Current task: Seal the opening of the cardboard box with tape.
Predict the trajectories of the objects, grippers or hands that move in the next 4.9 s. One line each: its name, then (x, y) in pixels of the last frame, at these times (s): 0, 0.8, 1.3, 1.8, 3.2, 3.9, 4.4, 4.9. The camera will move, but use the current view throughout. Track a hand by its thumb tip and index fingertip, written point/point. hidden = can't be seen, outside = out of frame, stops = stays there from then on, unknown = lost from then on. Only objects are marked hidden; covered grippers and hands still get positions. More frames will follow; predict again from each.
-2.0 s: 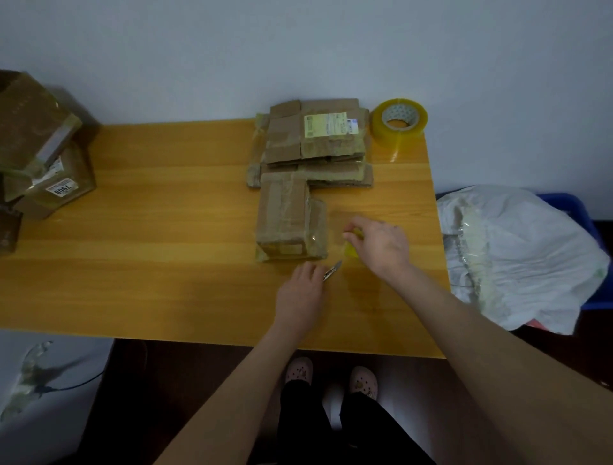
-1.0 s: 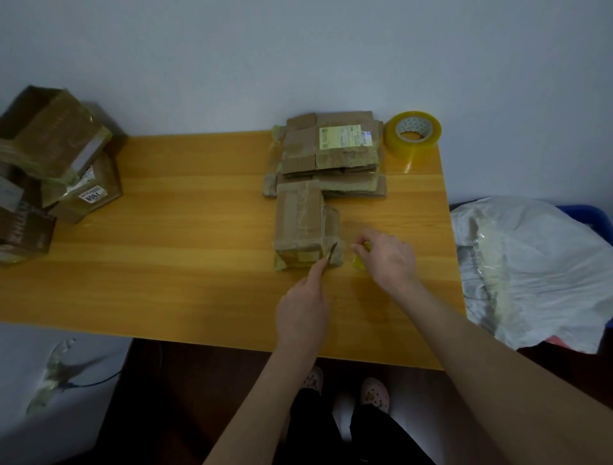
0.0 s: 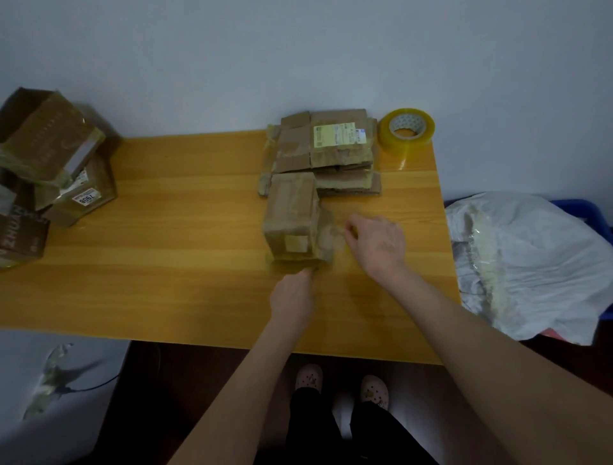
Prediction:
thin yellow tape roll: (356, 237) (370, 246) (377, 260) (395, 270) (379, 284) stops
left hand: (297, 281)/(310, 268) (356, 231)/(348, 219) (359, 239)/(358, 244) (260, 259)/(262, 243) (279, 245)/(267, 223) (281, 238)/(275, 229) (282, 255)/(272, 227) (296, 235)/(263, 205)
right hand: (346, 223)/(350, 229) (365, 231)/(368, 232) (367, 238)/(382, 220) (370, 262)/(365, 248) (312, 258)/(312, 251) (301, 234)/(310, 242) (311, 250)/(312, 228) (305, 235)/(298, 240)

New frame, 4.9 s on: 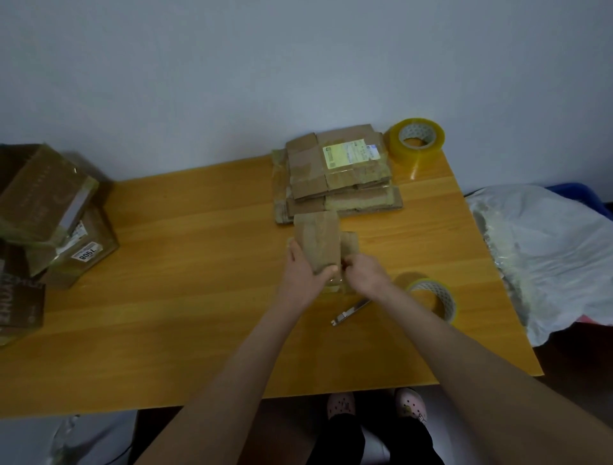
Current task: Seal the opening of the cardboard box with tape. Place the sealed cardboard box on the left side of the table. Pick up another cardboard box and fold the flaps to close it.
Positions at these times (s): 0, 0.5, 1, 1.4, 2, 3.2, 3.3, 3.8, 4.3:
small brown cardboard box: (320, 249) (321, 256) (297, 235) (263, 219) (82, 284) (30, 310) stops
left hand: (337, 264)/(293, 236) (319, 234)/(303, 224) (311, 245)/(315, 220) (222, 239)/(182, 237) (17, 312)/(4, 311) (175, 238)/(181, 217) (215, 235)/(217, 214) (328, 239)/(301, 194) (334, 219)/(313, 183)
right hand: (345, 263)/(337, 268) (333, 226)/(333, 223) (314, 208)/(318, 233) (287, 216)/(290, 224) (99, 295)/(103, 283) (216, 236)/(222, 211) (250, 233)/(255, 212) (353, 220)/(376, 187) (375, 199)/(396, 164)

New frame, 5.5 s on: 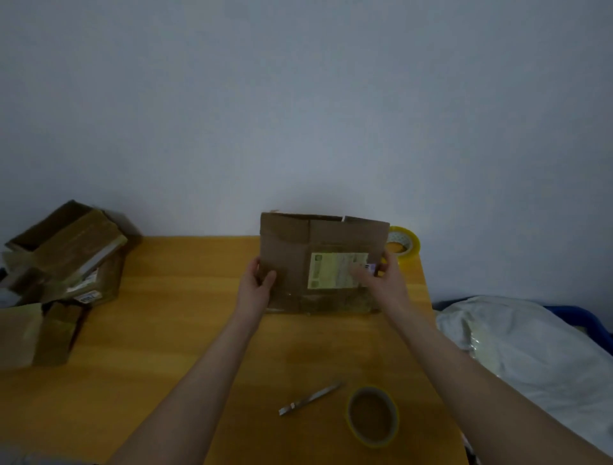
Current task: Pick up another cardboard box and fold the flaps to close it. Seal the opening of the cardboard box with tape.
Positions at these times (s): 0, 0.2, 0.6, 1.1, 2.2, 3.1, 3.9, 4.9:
cardboard box with yellow label: (322, 264) (322, 285) (295, 307) (287, 315) (283, 324) (293, 330) (289, 333) (287, 329)
thin yellow tape roll: (373, 415) (373, 415) (373, 415) (373, 415) (373, 415) (373, 415) (308, 304) (297, 300)
left hand: (274, 270)/(266, 254) (302, 304)/(270, 261) (273, 334)/(261, 303) (270, 331)/(270, 303) (261, 317)/(266, 295) (283, 327)/(287, 300) (283, 333)/(285, 309) (264, 291)/(267, 304)
right hand: (350, 266)/(372, 248) (337, 295)/(360, 261) (318, 336)/(338, 294) (314, 340)/(310, 297) (301, 324)/(306, 296) (327, 331)/(332, 322) (299, 287)/(294, 302) (266, 302)/(276, 279)

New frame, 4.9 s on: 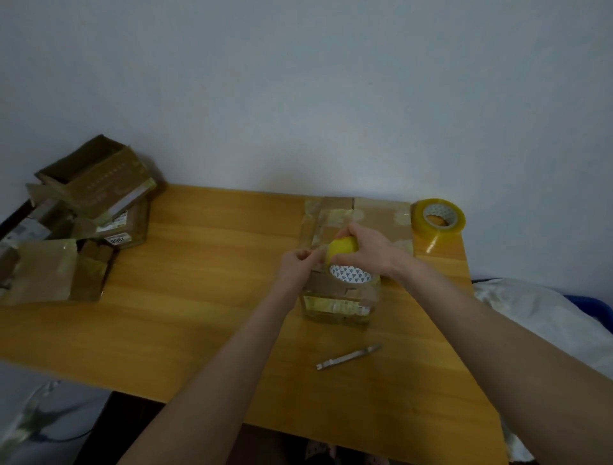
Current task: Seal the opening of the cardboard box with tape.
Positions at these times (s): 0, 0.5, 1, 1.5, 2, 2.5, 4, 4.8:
thin yellow tape roll: (350, 261) (342, 260) (365, 268) (361, 271) (363, 270) (368, 266) (413, 301) (426, 318)
left hand: (320, 248)/(323, 261) (293, 253)/(294, 265) (280, 275)/(283, 287) (291, 267)/(284, 256) (336, 293)/(319, 251) (338, 292)/(327, 258) (377, 306)/(374, 272) (369, 304)/(376, 275)
right hand: (327, 259)/(334, 237) (338, 268)/(338, 232) (340, 267)/(338, 240) (336, 266)/(335, 238) (344, 265)/(337, 236) (363, 272)/(364, 240) (406, 288)/(407, 293) (412, 303)/(409, 293)

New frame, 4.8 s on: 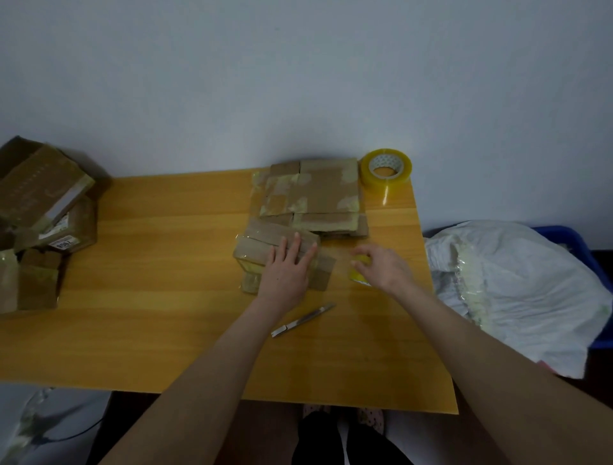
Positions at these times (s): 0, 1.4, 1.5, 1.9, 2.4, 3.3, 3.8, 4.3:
thin yellow tape roll: (364, 270) (349, 280) (349, 280) (346, 280) (352, 287) (373, 279) (386, 280) (380, 289)
silver utility knife: (302, 320) (303, 257) (305, 255) (307, 256) (309, 251) (331, 314) stops
left hand: (308, 266)/(313, 237) (284, 281)/(292, 250) (286, 278)/(298, 246) (288, 276)/(299, 259) (292, 268)/(302, 260) (345, 260)/(347, 252) (366, 257)/(361, 252) (337, 235)/(334, 236)
right hand: (350, 258)/(350, 249) (336, 250)/(340, 253) (336, 250)/(341, 253) (334, 246)/(336, 251) (335, 250)/(336, 255) (368, 258)/(370, 258) (375, 261)/(378, 259) (372, 282)/(373, 267)

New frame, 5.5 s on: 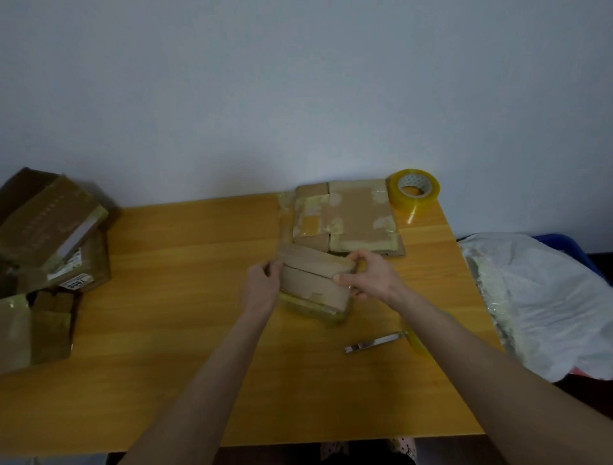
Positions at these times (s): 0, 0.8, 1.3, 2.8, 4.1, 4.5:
thin yellow tape roll: (420, 337) (420, 337) (444, 333) (436, 299) (390, 334) (404, 335)
left hand: (277, 259)/(282, 272) (316, 284)/(298, 260) (344, 301)/(336, 264) (314, 246)/(317, 254) (271, 301)/(273, 310) (279, 300)/(281, 306)
right hand: (332, 277)/(345, 262) (336, 276)/(346, 277) (401, 334)/(420, 320) (368, 266)/(401, 273) (369, 296)/(372, 278) (379, 298)/(380, 278)

